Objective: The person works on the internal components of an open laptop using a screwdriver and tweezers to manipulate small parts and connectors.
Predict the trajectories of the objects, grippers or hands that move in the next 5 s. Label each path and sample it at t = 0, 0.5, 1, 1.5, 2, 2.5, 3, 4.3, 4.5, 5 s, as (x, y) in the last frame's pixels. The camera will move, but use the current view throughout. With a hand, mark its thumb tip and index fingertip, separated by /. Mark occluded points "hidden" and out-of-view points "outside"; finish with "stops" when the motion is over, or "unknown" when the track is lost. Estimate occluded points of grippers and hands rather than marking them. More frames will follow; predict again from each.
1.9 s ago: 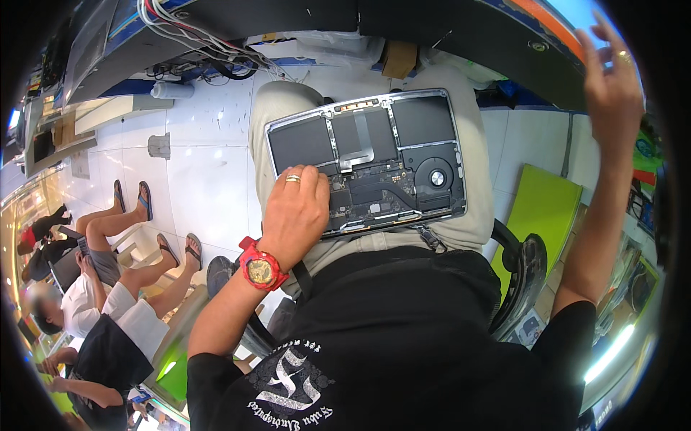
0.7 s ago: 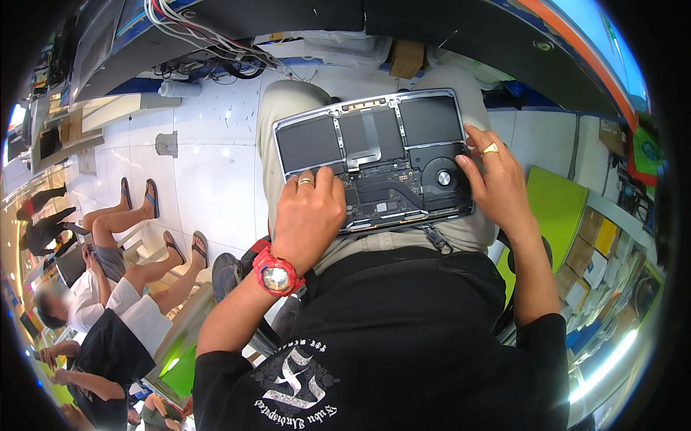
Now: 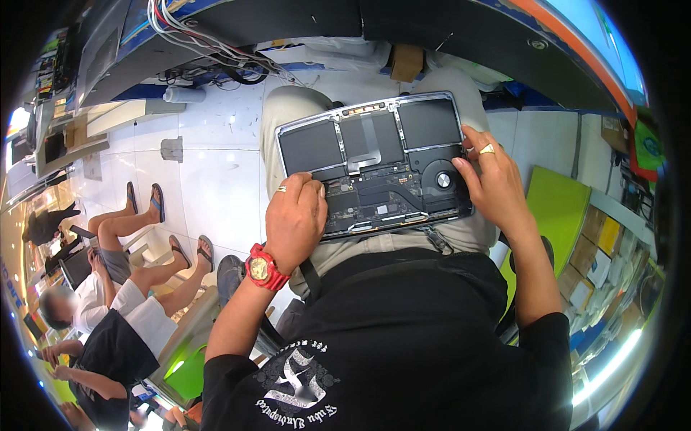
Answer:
gray laptop with bottom cover removed: (375, 165) (375, 165) (375, 165) (375, 167) (376, 164) (379, 166) (375, 165) (362, 170) stops
left hand: (318, 192)/(318, 188) (316, 192)/(316, 185) (314, 191)/(314, 184) (315, 192)/(308, 179) (321, 186)/(318, 186) (309, 93)/(304, 93) outside (286, 184)/(282, 172) (292, 183)/(287, 169) (303, 188)/(300, 174)
right hand: (458, 160)/(463, 130) (459, 161)/(463, 129) (459, 161)/(463, 130) (459, 161)/(462, 129) (458, 163)/(463, 130) (453, 163)/(458, 129) (450, 165)/(455, 129) (390, 190)/(382, 177) (358, 192)/(353, 180) (359, 197)/(357, 185)

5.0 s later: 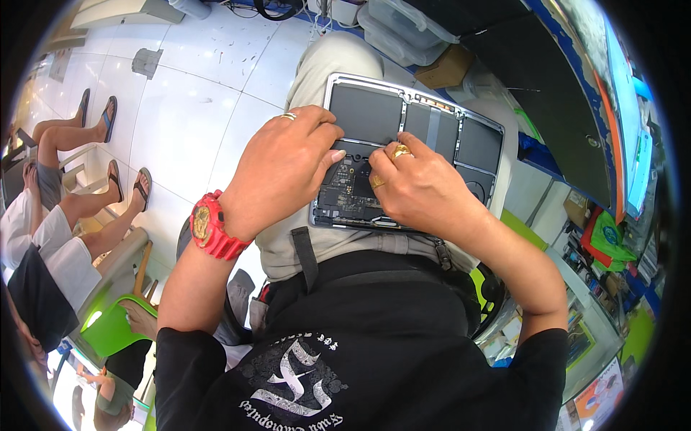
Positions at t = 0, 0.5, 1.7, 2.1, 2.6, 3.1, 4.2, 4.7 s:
left hand: (332, 154)/(334, 137) (334, 153)/(335, 139) (368, 185)/(363, 166) (363, 176)/(364, 166) (360, 174)/(364, 161) (355, 182)/(353, 165) (360, 178)/(360, 160) (347, 188)/(367, 162)
right hand: (388, 187)/(388, 173) (382, 185)/(385, 170) (393, 191)/(374, 166) (398, 188)/(376, 166) (402, 188)/(376, 164) (390, 202)/(376, 166) (388, 186)/(391, 171) (384, 157)/(387, 154)

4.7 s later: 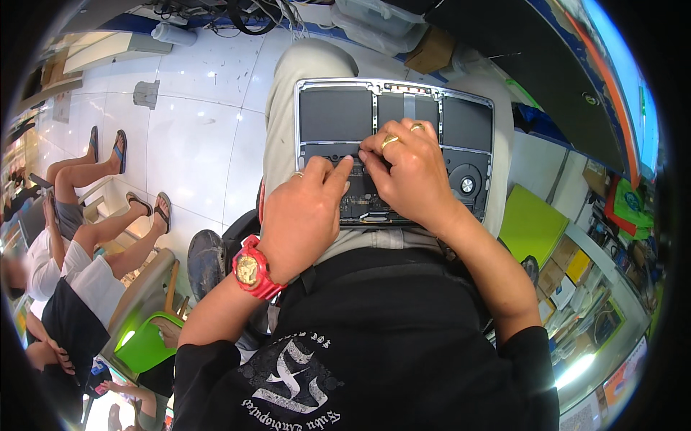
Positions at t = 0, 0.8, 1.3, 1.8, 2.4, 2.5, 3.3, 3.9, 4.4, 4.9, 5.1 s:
left hand: (335, 189)/(350, 161) (326, 188)/(349, 154) (314, 162)/(318, 147) (332, 188)/(337, 175) (334, 190)/(340, 172) (334, 189)/(339, 172) (332, 186)/(338, 171) (321, 190)/(348, 167) (326, 189)/(340, 173) stops
right hand: (368, 154)/(369, 150) (369, 154)/(369, 148) (360, 151)/(369, 150) (381, 158)/(383, 153) (371, 185)/(363, 167) (372, 186)/(362, 167) (373, 185)/(361, 173) (379, 184)/(366, 167) (379, 182)/(363, 165) (373, 170)/(376, 162) (366, 166)/(368, 160)

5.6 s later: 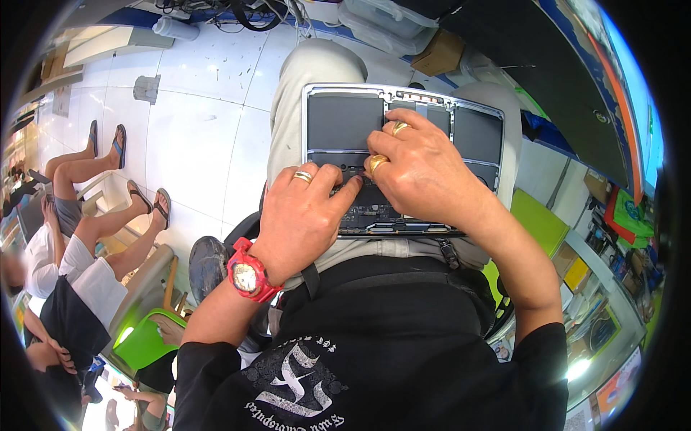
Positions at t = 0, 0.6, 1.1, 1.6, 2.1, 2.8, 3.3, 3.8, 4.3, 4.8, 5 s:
left hand: (334, 197)/(355, 181) (335, 196)/(352, 183) (336, 201)/(354, 181) (339, 196)/(354, 183) (339, 197)/(352, 185) (339, 197)/(353, 184) (339, 198)/(352, 185) (341, 198)/(353, 182) (341, 195)/(355, 174) (315, 143)/(310, 121) (308, 105)/(298, 92)
right hand: (380, 175)/(378, 167) (376, 174)/(379, 166) (376, 173)/(378, 164) (380, 169)/(376, 163) (381, 170)/(369, 168) (379, 172)/(370, 173) (387, 171)/(374, 166) (382, 171)/(381, 164) (385, 175)/(379, 163) (440, 125)/(443, 112) (485, 111)/(487, 105)

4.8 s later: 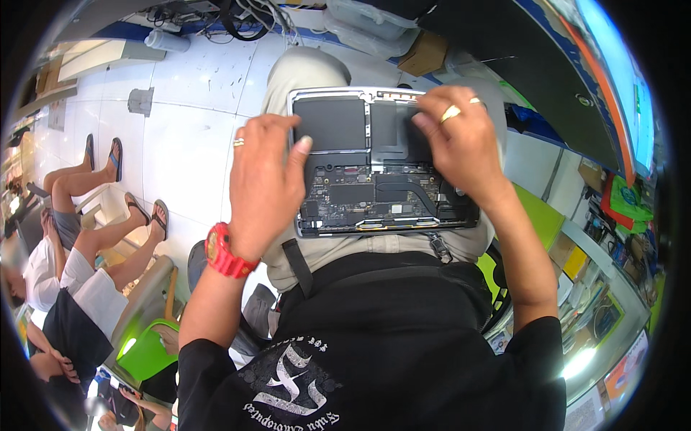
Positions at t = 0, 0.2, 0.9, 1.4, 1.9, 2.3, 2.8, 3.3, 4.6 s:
gray laptop with bottom cover removed: (387, 162) (391, 163) (383, 166) (389, 171) (389, 172) (395, 175) (400, 204) (415, 219) (417, 218)
left hand: (304, 143)/(298, 122) (296, 108)/(286, 96) (334, 90)/(318, 94) (329, 97)/(313, 100) (329, 98)/(318, 101) (326, 97)/(326, 106) (319, 101)/(306, 113) (380, 246)/(384, 233) (299, 249)/(313, 259)
right hand: (423, 119)/(425, 107) (468, 104)/(471, 98) (399, 99)/(412, 96) (382, 96)/(402, 97) (381, 97)/(402, 100) (389, 98)/(412, 101) (432, 268)/(466, 253) (428, 320)/(458, 304) (437, 302)/(469, 285)

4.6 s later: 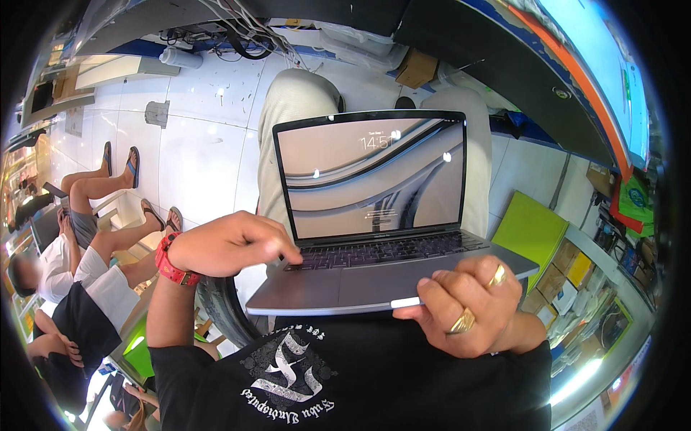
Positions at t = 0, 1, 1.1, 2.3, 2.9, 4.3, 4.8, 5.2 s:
gray laptop with bottom cover removed: (380, 223) (368, 177) (368, 177) (367, 177) (368, 178) (377, 173) (376, 174) (369, 179)
left hand: (277, 247)/(296, 259) (290, 138)/(274, 155) (290, 138)/(275, 155) (319, 203)/(327, 189) (317, 201)/(327, 188) (317, 201)/(322, 190) (318, 202)/(321, 190) (325, 202)/(321, 190)
right hand: (398, 300)/(425, 283) (355, 188)/(350, 182) (354, 190)/(349, 184) (356, 195)/(350, 185) (356, 193)/(347, 185) (504, 111)/(515, 104) (621, 81)/(624, 80) unknown

